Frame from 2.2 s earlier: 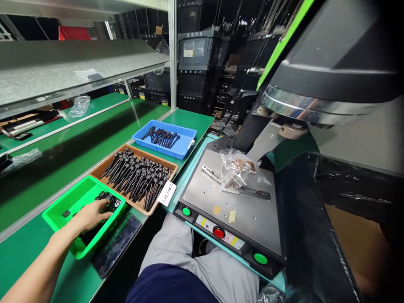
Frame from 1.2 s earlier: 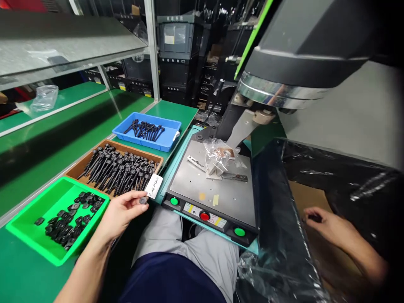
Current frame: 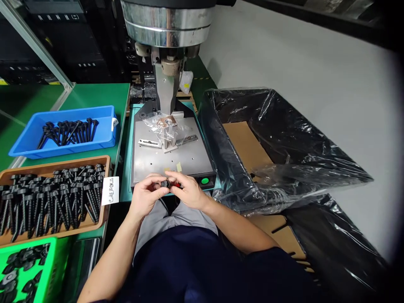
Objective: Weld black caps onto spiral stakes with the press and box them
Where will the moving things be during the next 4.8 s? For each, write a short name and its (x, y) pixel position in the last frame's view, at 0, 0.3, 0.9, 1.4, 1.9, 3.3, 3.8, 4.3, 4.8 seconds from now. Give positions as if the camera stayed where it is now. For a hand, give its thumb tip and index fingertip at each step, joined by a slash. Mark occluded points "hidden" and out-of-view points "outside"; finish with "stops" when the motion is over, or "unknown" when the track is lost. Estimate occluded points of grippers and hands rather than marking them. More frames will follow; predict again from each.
black plastic cap: (164, 183) (164, 183) (169, 177) (175, 142) (175, 121) (166, 121) stops
black spiral stake: (173, 185) (170, 188) (168, 192) (174, 160) (175, 131) (167, 134) stops
left hand: (168, 189)/(165, 180) (168, 190)/(164, 181) (170, 182)/(165, 170) (159, 134)/(153, 127) (167, 128)/(158, 119) (163, 126)/(157, 115) (163, 125)/(158, 113) (165, 128)/(161, 116) (167, 127)/(160, 113)
right hand: (171, 187)/(163, 174) (172, 186)/(165, 180) (172, 181)/(167, 170) (171, 147)/(171, 139) (174, 127)/(171, 118) (175, 120)/(174, 118) unknown

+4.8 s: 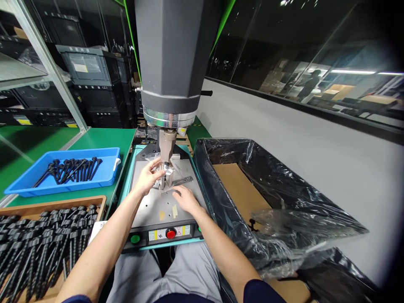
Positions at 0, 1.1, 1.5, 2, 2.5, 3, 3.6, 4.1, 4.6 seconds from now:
black plastic cap: (167, 166) (167, 166) (167, 166) (167, 166) (167, 166) (167, 166) (170, 165) (190, 187) (177, 203)
black spiral stake: (166, 176) (166, 176) (166, 176) (166, 176) (166, 176) (166, 176) (167, 176) (185, 196) (176, 209)
left hand: (166, 171)/(160, 158) (133, 238)/(124, 223) (131, 235)/(123, 224) (153, 197)/(153, 195) (159, 171)/(155, 171) (163, 172)/(159, 172) (160, 170)/(158, 168) (164, 188)/(162, 175) (177, 210)/(178, 206)
right hand: (174, 193)/(171, 189) (204, 228)/(205, 214) (203, 229)/(205, 214) (205, 224)/(206, 213) (180, 202)/(178, 193) (173, 177)/(172, 173) (168, 167)/(168, 163) (187, 191)/(189, 186) (172, 207)/(177, 198)

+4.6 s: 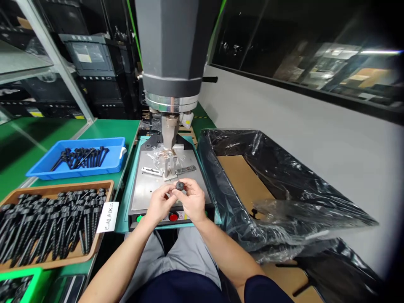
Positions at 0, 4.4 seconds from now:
left hand: (180, 193)/(181, 190) (115, 245)/(116, 242)
right hand: (175, 189)/(180, 181) (226, 163)/(230, 167)

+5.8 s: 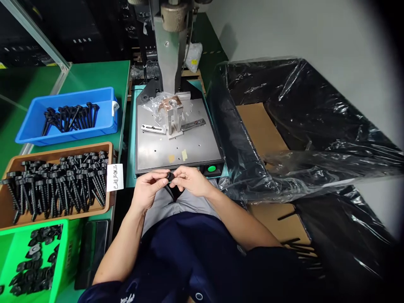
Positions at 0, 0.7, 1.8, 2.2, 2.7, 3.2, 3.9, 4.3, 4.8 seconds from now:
black plastic cap: (170, 177) (184, 159) (177, 117) (170, 112) (174, 99) (174, 99) (172, 101) stops
black spiral stake: (174, 190) (183, 166) (175, 124) (170, 119) (174, 115) stops
clear plastic film: (166, 108) (166, 108) (162, 109) (159, 108) (158, 107) (158, 109) (160, 110) stops
left hand: (167, 181)/(165, 176) (181, 163)/(178, 156) (164, 110)/(155, 105) (167, 116)/(155, 101) (168, 114)/(154, 96) (167, 114)/(153, 96) (167, 112)/(153, 93) (167, 114)/(153, 96) (164, 117)/(150, 97)
right hand: (172, 181)/(174, 180) (185, 162)/(179, 156) (170, 120)/(170, 114) (167, 117)/(167, 107) (171, 103)/(172, 95) (169, 101)/(170, 96) (177, 99)/(175, 97) (176, 100)/(174, 97) (181, 114)/(180, 110)

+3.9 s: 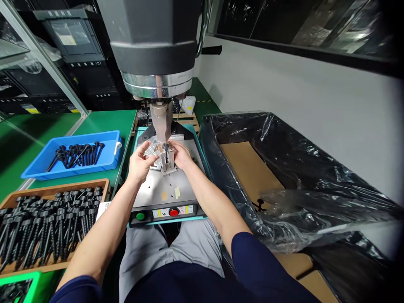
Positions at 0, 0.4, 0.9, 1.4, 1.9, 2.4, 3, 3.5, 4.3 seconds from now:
clear plastic film: (157, 151) (157, 151) (156, 152) (158, 151) (158, 153) (158, 153) (159, 148) (158, 127) (152, 151)
left hand: (160, 156)/(151, 140) (160, 158)/(151, 142) (158, 160)/(148, 143) (157, 166)/(147, 147) (159, 167)/(147, 148) (156, 169)/(145, 152) (148, 148)/(145, 147) (133, 123)/(129, 121) (136, 162)/(135, 158)
right hand: (171, 144)/(169, 142) (170, 144)/(169, 141) (174, 155)/(174, 151) (181, 166)/(182, 163) (182, 168)/(183, 166) (185, 163)/(185, 159) (179, 143)/(175, 142) (189, 121)/(179, 117) (184, 152)/(181, 155)

